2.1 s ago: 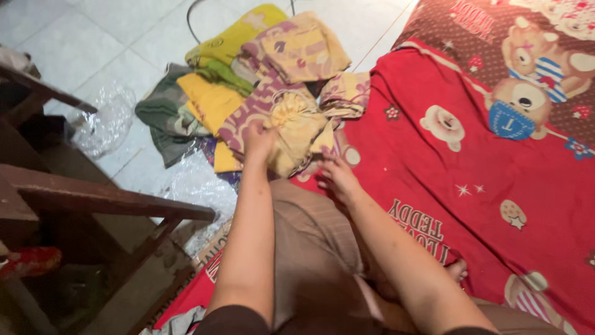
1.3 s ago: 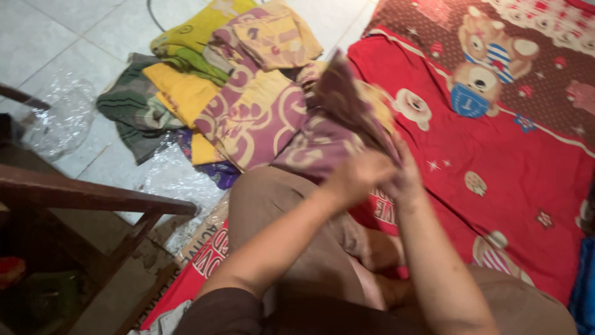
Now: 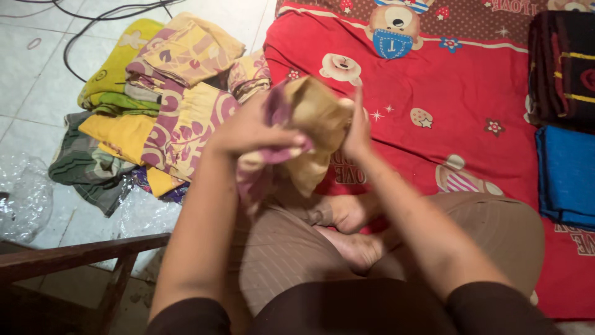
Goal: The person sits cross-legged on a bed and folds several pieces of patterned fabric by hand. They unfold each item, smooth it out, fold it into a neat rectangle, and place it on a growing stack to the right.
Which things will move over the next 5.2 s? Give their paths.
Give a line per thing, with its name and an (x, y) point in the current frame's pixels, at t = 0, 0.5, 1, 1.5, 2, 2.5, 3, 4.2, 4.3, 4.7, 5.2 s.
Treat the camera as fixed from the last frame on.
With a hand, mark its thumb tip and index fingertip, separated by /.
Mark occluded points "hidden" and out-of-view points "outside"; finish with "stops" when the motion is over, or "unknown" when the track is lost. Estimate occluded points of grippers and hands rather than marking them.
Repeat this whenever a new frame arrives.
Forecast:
purple and yellow swirl bolster cover: (293, 140) (382, 102) (362, 173) (359, 153) (338, 164) (355, 134) (397, 81) (373, 163) (370, 152) (353, 151) (365, 151)
left hand: (293, 141)/(298, 97) (275, 123)/(278, 130) (407, 131)/(394, 111) (240, 78)/(253, 73) (201, 121)/(212, 122) (372, 175)/(392, 146) (273, 92)/(281, 82) (298, 126)/(294, 128) (285, 118)/(284, 122) (275, 126)/(275, 131) (291, 131)/(288, 126)
right hand: (329, 128)/(357, 95) (474, 102)/(473, 99) (453, 176)/(479, 167) (571, 160)/(587, 150) (554, 178)/outside (398, 150)/(411, 123) (565, 17)/(561, 6) (473, 119)/(491, 119) (478, 114)/(511, 109) (434, 157)/(450, 140) (452, 149)/(447, 147)

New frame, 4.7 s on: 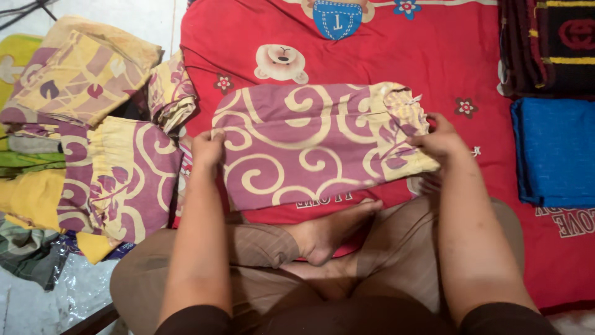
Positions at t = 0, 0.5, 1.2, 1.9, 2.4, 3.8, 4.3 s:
purple and yellow swirl bolster cover: (318, 144) (323, 158) (315, 144) (292, 166) (359, 155) (509, 117) (490, 118)
left hand: (223, 132)/(225, 137) (240, 140)/(237, 131) (196, 131)/(232, 123) (246, 155)/(222, 135) (309, 160)/(301, 149) (420, 159)/(406, 129) (416, 174)/(424, 153)
right hand: (407, 141)/(423, 115) (426, 133)/(420, 130) (253, 144)/(253, 71) (285, 161)/(290, 135) (401, 132)/(392, 134) (533, 129)/(560, 115) (453, 123)/(491, 95)

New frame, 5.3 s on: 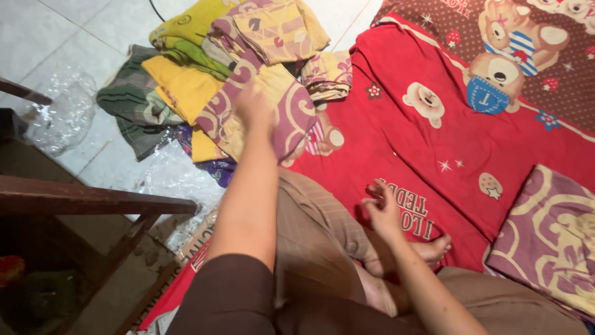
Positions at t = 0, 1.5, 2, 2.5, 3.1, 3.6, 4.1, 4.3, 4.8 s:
purple and yellow swirl bolster cover: (258, 112) (479, 222) (467, 219) (506, 240) (510, 218) outside (498, 248) (480, 238) (536, 91)
left hand: (263, 89)/(259, 85) (304, 117)/(316, 116) (285, 108)/(299, 101) (462, 139)/(450, 121) (506, 198)/(548, 167) (409, 149)/(423, 125) (363, 148)/(367, 141) (354, 126)/(363, 124) (377, 60)/(382, 60)

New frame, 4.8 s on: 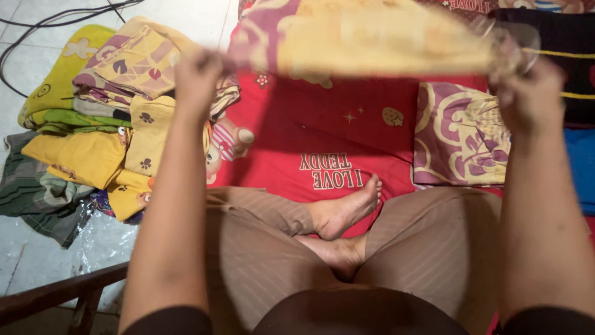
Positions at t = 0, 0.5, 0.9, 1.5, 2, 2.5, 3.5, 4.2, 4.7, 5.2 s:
purple and yellow swirl bolster cover: (363, 37) (357, 139) (349, 139) (337, 139) (337, 134) (336, 137) (373, 136) (389, 142) (384, 145) (358, 145)
left hand: (222, 65)/(227, 63) (273, 140)/(264, 142) (271, 127)/(270, 129) (264, 144)/(263, 114) (265, 109)/(259, 92) (266, 152)/(260, 142) (357, 194)/(365, 178) (346, 173)/(343, 158) (335, 170)/(341, 159) (313, 168)/(318, 156)
right hand: (500, 80)/(504, 64) (437, 167)/(435, 162) (397, 146)/(406, 124) (367, 153)/(379, 129) (368, 156)/(377, 131) (367, 152)/(378, 127) (362, 169)/(360, 156) (424, 150)/(425, 133) (407, 143)/(409, 127) (392, 145)/(394, 138)

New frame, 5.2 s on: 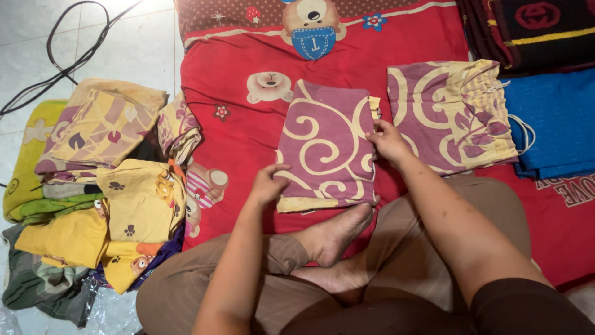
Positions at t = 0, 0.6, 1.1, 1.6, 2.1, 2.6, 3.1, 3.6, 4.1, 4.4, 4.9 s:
purple and yellow swirl bolster cover: (328, 146) (328, 148) (346, 154) (399, 129) (446, 102) (438, 110) (449, 111) (446, 107) stops
left hand: (288, 183)/(291, 169) (296, 188)/(286, 164) (301, 167)/(313, 161) (365, 164)/(363, 138) (424, 147)/(414, 123) (404, 149)/(387, 120) (414, 178)/(413, 157) (425, 107)/(422, 83) (422, 103)/(410, 78) (403, 115)/(388, 83) (257, 213)/(251, 189)
right hand: (366, 134)/(368, 125) (349, 168)/(360, 164) (386, 150)/(386, 125) (465, 110)/(458, 84) (499, 133)/(516, 113) (489, 150)/(510, 123) (430, 140)/(466, 100) (429, 96)/(444, 67) (451, 84)/(478, 65) (453, 88)/(481, 63) (398, 114)/(400, 87)

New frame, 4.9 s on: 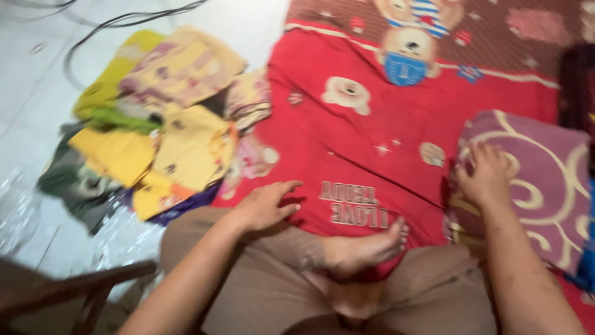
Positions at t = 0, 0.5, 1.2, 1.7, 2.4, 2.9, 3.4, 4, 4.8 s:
yellow paw-print cloth: (193, 146) (193, 146) (175, 144) (194, 141) (376, 150) (344, 179) (349, 193) (307, 184) (299, 176)
left hand: (295, 207)/(296, 183) (206, 149)/(201, 138) (176, 172)/(177, 172) (224, 152)/(226, 151) (297, 163)/(301, 166) (326, 178)/(327, 166) (266, 142)/(275, 139) (250, 146)/(263, 126) (130, 135)/(148, 133)
right hand: (457, 169)/(469, 145) (268, 208)/(261, 191) (261, 205)/(256, 194) (298, 218)/(292, 210) (428, 174)/(402, 159) (367, 184)/(358, 173) (441, 177)/(437, 164) (419, 172)/(424, 159) (440, 194)/(439, 174)

